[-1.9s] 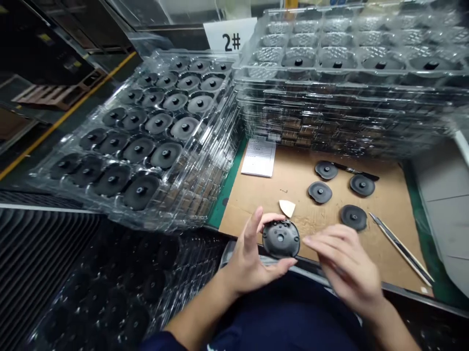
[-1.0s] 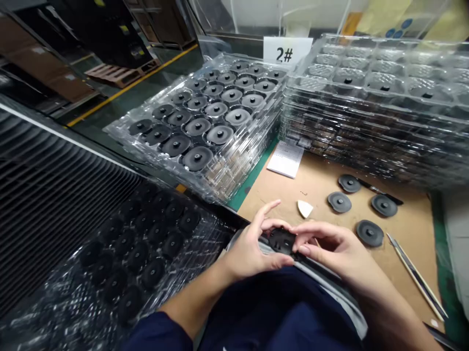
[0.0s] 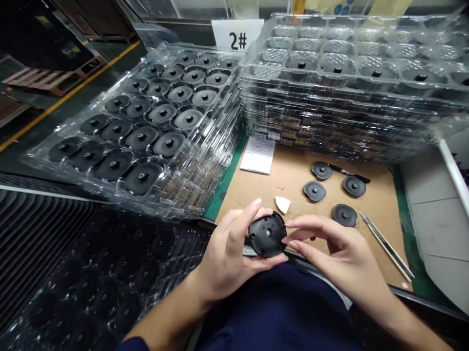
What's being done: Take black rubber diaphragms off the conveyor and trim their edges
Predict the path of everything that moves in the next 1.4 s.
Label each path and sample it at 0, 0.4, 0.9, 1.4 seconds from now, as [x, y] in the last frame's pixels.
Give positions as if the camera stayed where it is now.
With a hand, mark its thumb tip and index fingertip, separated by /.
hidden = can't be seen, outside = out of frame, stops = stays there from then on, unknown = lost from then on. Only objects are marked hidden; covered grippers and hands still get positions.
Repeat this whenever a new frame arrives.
black rubber diaphragm: [267, 235] [279, 236] [281, 237] [284, 238]
left hand: [279, 260]/[258, 205] [280, 253]/[285, 226] [283, 249]/[289, 224] [285, 252]/[290, 226]
right hand: [295, 248]/[288, 228] [296, 240]/[303, 238] [299, 242]/[309, 243] [301, 243]/[312, 244]

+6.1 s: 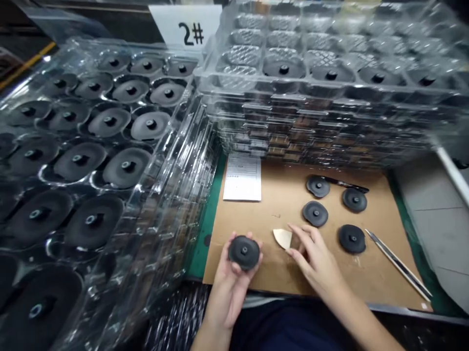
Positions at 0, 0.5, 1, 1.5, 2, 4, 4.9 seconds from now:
black rubber diaphragm: [244, 252] [239, 234] [240, 232] [241, 234] [251, 240] [296, 289] [275, 260]
cream triangular sponge: [283, 238] [260, 228] [251, 229] [248, 244] [251, 228] [276, 262] [279, 248]
left hand: [237, 262]/[238, 236] [239, 242]/[231, 225] [240, 241]/[232, 225] [241, 241]/[232, 225] [253, 245]/[247, 224] [296, 298]/[290, 249] [271, 260]/[269, 234]
right hand: [286, 253]/[283, 231] [262, 232]/[255, 227] [253, 235]/[245, 235] [253, 238]/[244, 236] [265, 229]/[254, 221] [311, 259]/[288, 250] [303, 261]/[288, 242]

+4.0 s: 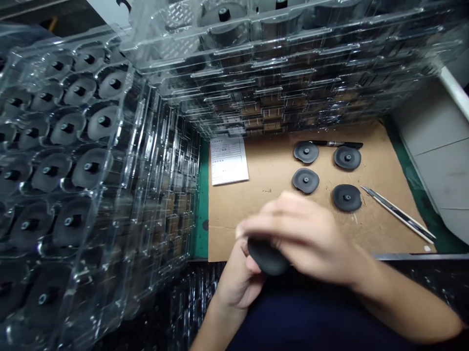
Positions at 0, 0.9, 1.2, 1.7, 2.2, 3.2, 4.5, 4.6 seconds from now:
black rubber diaphragm: [268, 253] [255, 232] [255, 225] [260, 236] [267, 258] [262, 247] [244, 259] [241, 258]
cream triangular sponge: [240, 232] [251, 219] [260, 225] [274, 235] [243, 236] [255, 224] [277, 211] [283, 230]
left hand: [260, 261]/[268, 219] [249, 232]/[250, 209] [259, 236]/[252, 212] [252, 254]/[252, 212] [256, 254]/[268, 231] [246, 256]/[258, 217] [221, 268]/[245, 230] [217, 267]/[241, 230]
right hand: [275, 224]/[250, 220] [272, 228]/[256, 212] [264, 249]/[243, 236] [284, 244]/[267, 236] [272, 236]/[251, 239] [282, 228]/[260, 216] [277, 216]/[266, 213] [279, 229]/[272, 226]

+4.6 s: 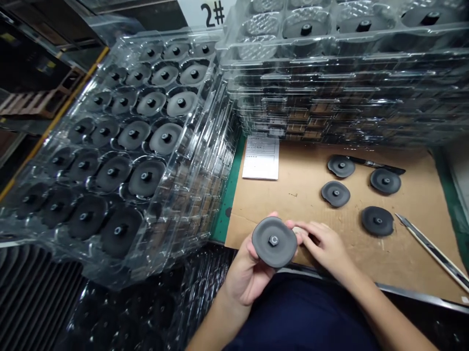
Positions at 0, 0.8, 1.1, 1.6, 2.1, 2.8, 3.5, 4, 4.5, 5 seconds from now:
black rubber diaphragm: [274, 242] [287, 257] [296, 265] [221, 328] outside hidden hidden hidden hidden hidden
cream triangular sponge: [299, 235] [303, 219] stops
left hand: [255, 243]/[275, 218] [299, 280]/[266, 227] [311, 293]/[283, 232] [205, 339]/[213, 327] outside [213, 314]/[234, 287] [281, 216]/[288, 207] [278, 220]/[289, 213] [278, 226]/[287, 213] [339, 299]/[374, 276]
right hand: [301, 230]/[293, 226] [316, 255]/[309, 233] [318, 278]/[307, 256] unknown

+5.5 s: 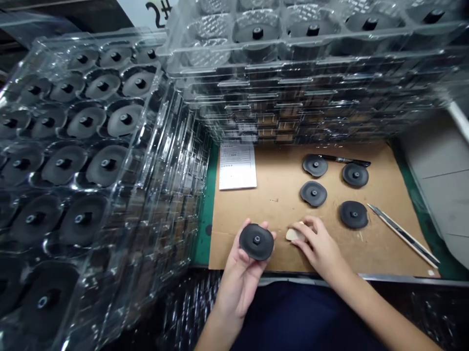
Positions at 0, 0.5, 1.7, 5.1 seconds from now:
black rubber diaphragm: [256, 241] [264, 242] hidden [290, 275]
cream triangular sponge: [295, 235] [260, 257] hidden hidden
left hand: [243, 248]/[251, 225] [262, 255]/[259, 225] unknown
right hand: [297, 238]/[291, 228] [272, 263]/[251, 253] [294, 273]/[271, 268] [302, 252]/[280, 256]

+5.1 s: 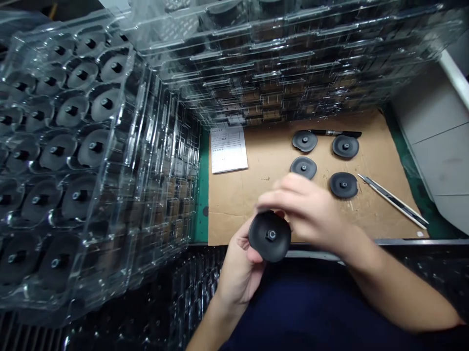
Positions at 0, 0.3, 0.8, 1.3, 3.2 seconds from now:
black rubber diaphragm: [270, 236] [259, 235] [264, 233] [261, 232] hidden
cream triangular sponge: hidden [288, 215] [266, 212] [242, 208] [244, 240]
left hand: [259, 246]/[262, 213] [240, 254]/[259, 211] [253, 242]/[260, 211] [257, 243]/[257, 207] unknown
right hand: [276, 211]/[256, 216] [292, 211]/[282, 209] [271, 218]/[255, 211] [270, 225]/[249, 218] [273, 255]/[248, 242]

